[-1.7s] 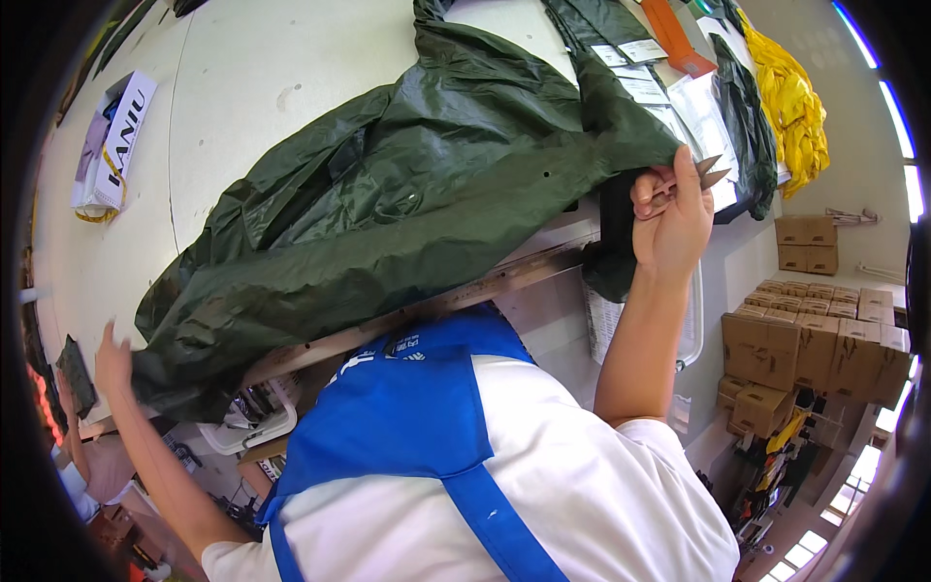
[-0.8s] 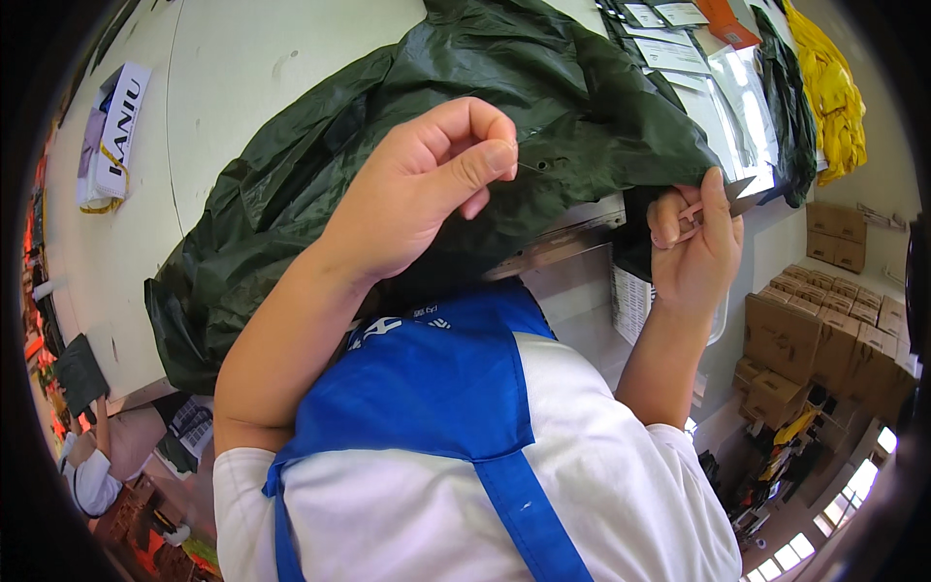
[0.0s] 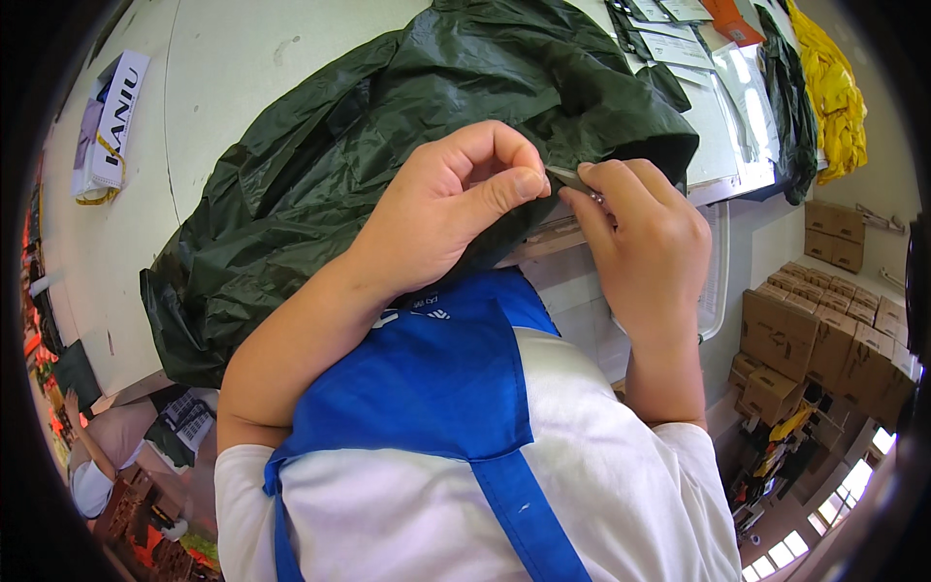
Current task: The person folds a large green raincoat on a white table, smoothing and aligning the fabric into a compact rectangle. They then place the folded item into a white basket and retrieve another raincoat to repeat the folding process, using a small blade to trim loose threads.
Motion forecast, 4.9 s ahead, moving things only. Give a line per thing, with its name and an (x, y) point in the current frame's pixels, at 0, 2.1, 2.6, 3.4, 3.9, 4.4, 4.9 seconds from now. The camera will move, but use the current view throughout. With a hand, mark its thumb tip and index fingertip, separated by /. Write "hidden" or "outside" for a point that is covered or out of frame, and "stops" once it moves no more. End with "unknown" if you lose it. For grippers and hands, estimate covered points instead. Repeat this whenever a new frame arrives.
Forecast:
large dark green raincoat: (386, 153) (192, 244) (229, 31) (288, 73) (311, 103) (305, 86) (341, 131)
left hand: (541, 181)/(530, 186) (62, 401)/(60, 383) unknown
right hand: (578, 206)/(597, 192) (830, 43)/(810, 26) unknown

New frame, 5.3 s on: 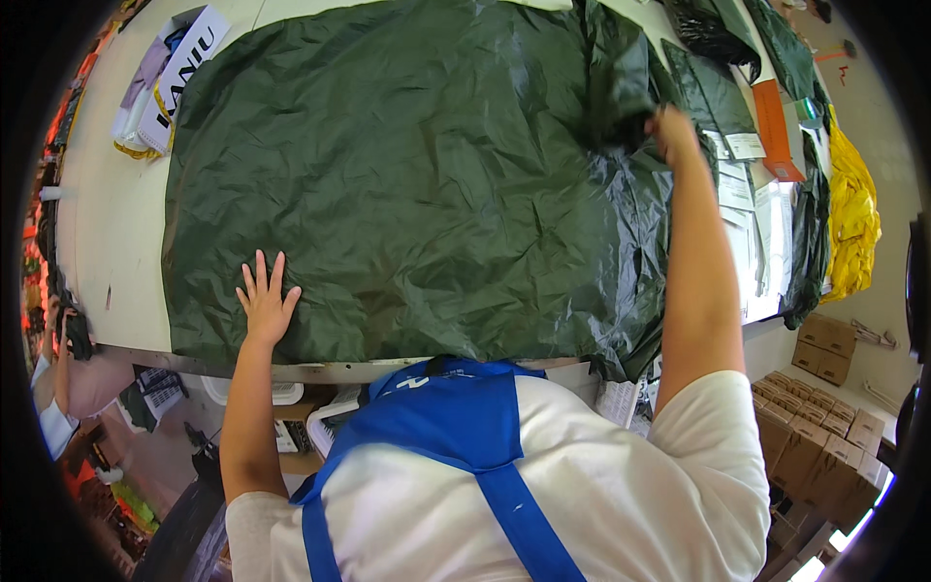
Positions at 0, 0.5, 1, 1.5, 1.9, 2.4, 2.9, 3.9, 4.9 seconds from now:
large dark green raincoat: (422, 189) (451, 201) (470, 220) (496, 219) (538, 201) (552, 209) (525, 214) (522, 213) (543, 242)
small pink thread snips: hidden hidden hidden (714, 289) (725, 278) (736, 267) stops
left hand: (296, 289)/(280, 255) (288, 278)/(272, 246) (290, 260)/(272, 229) (465, 290)/(477, 239) (521, 323)/(562, 313) (555, 326)/(589, 314) (579, 302)/(614, 281) (552, 374)/(582, 346) (563, 370)/(599, 351)
right hand: (650, 112)/(647, 118) (701, 280)/(707, 273) (615, 363)/(647, 340) (699, 273)/(699, 271) (724, 213)/(732, 204) (696, 287)/(716, 271) (642, 332)/(664, 312) (703, 281)/(712, 278) (627, 375)/(649, 356)

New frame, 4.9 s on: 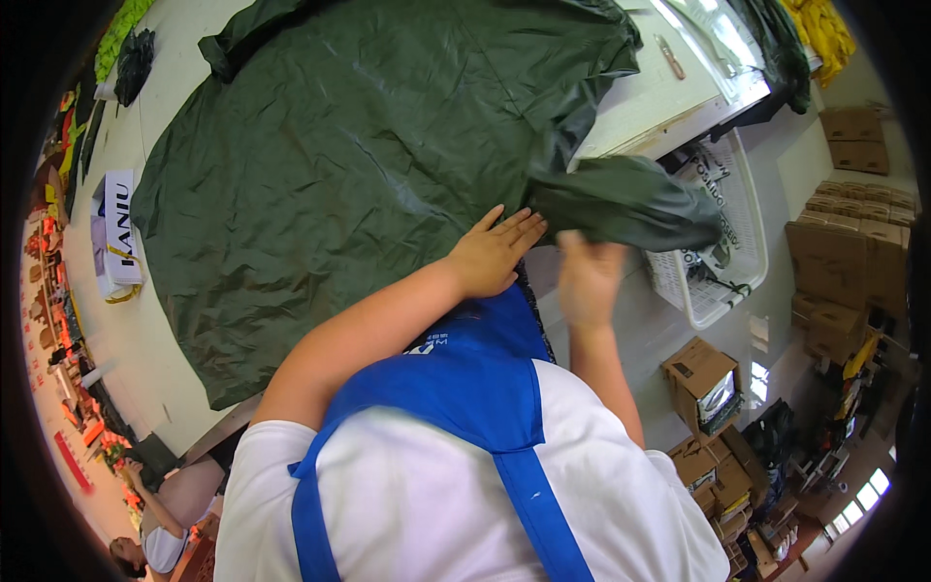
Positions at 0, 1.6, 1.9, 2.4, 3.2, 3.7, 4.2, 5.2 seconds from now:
large dark green raincoat: (378, 153) (326, 199) (323, 205) (305, 222) (308, 225) (285, 250) (280, 257) (311, 197)
left hand: (514, 269)/(543, 228) (250, 306)/(245, 294) (275, 291)/(272, 286) (241, 332)/(250, 326) (239, 315)/(239, 304) (246, 322)/(230, 304) (269, 389)/(261, 405) (211, 273)/(190, 262)
right hand: (565, 235)/(586, 199) (479, 244)/(446, 214) (484, 249)/(450, 237) (462, 202)/(443, 162) (497, 128)/(511, 90) (498, 127)/(513, 90) (542, 231)/(522, 189) (434, 40)/(452, 22)

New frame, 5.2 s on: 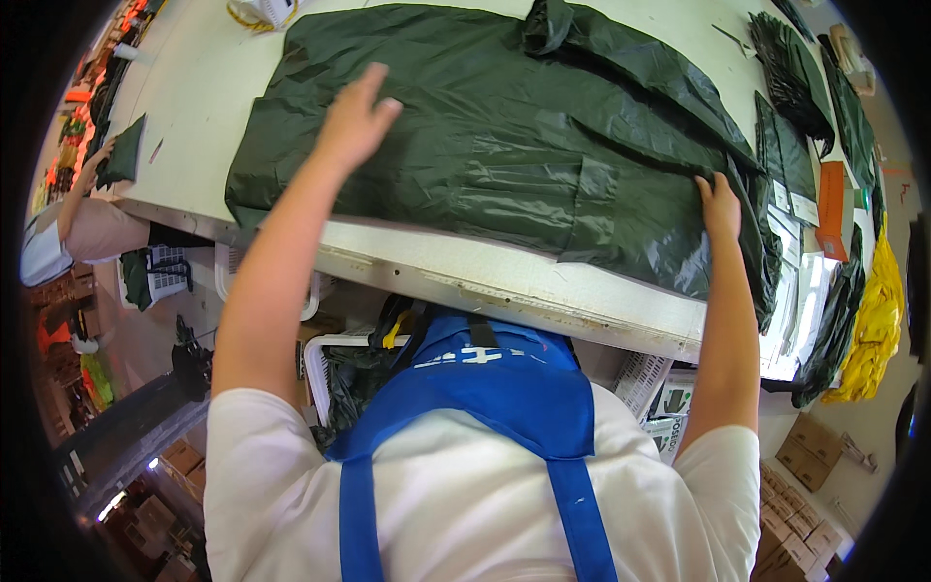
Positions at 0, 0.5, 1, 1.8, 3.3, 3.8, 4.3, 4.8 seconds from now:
large dark green raincoat: (509, 153) (575, 180) (578, 175) (579, 182) (651, 186) (618, 163) (514, 184) (516, 173)
left hand: (395, 109)/(384, 76) (452, 163)/(459, 129) (517, 97)/(488, 63) (377, 62)/(375, 52) (697, 110)/(698, 102) (698, 116)/(710, 101) (432, 57)/(434, 70) (459, 32)/(464, 38)
right hand: (700, 180)/(714, 180) (735, 294)/(740, 299) (745, 248)/(749, 241) (702, 220)/(710, 210) (744, 248)/(753, 243) (739, 220)/(746, 203) (672, 136)/(688, 114) unknown

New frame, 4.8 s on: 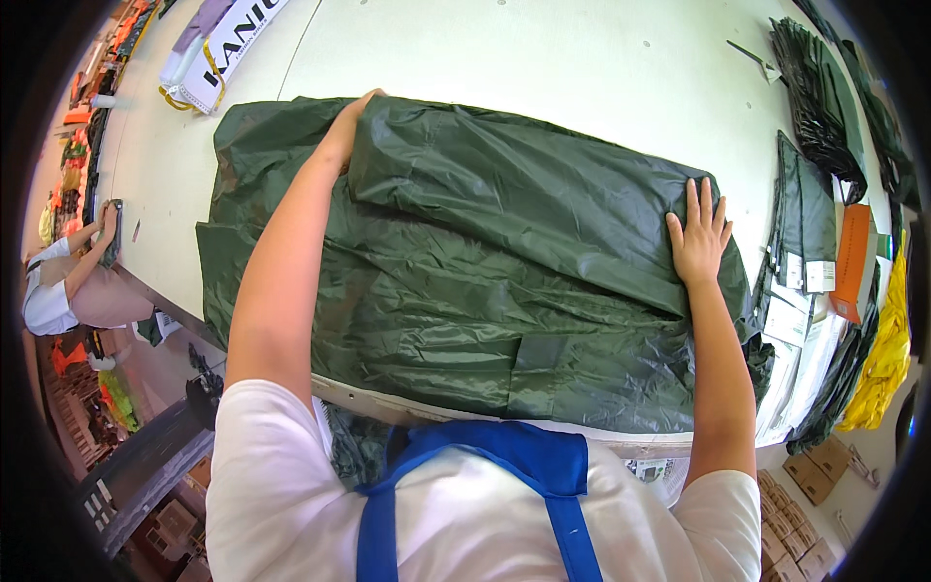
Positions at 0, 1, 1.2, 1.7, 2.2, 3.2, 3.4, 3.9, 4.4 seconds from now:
large dark green raincoat: (487, 255) (498, 288) (486, 294) (455, 304) (430, 270) (480, 268) (480, 268) (492, 276) (480, 340)
left hand: (396, 110)/(403, 117) (439, 291)/(434, 282) (439, 319)/(439, 286) (376, 280)/(352, 241) (221, 338)/(199, 331) (376, 237)/(368, 193) (463, 196)/(460, 153) (421, 154)/(427, 131) (383, 408)/(404, 378)

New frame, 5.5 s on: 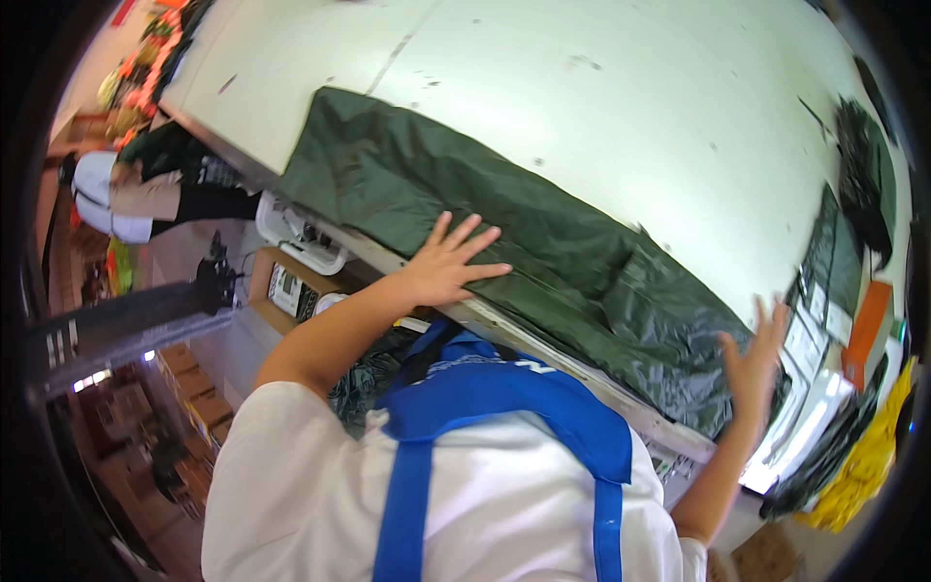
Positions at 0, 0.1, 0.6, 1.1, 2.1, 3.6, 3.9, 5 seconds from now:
large dark green raincoat: (531, 247) (531, 247) (509, 228) (508, 248) (713, 360) (723, 388) (754, 418) (731, 409)
left hand: (468, 300)/(506, 269) (471, 301)/(503, 265) (324, 164)/(296, 149) (219, 105)/(252, 94) (586, 368)/(637, 351) (781, 366)/(776, 352) (795, 399)/(792, 393) (772, 391)/(771, 388)
right hand: (721, 348)/(749, 302) (607, 319)/(627, 271) (552, 308)/(571, 267) (535, 347)/(602, 304) (507, 309)/(510, 280) (732, 445)/(734, 457) (735, 459)/(738, 442) (741, 430)/(744, 430)

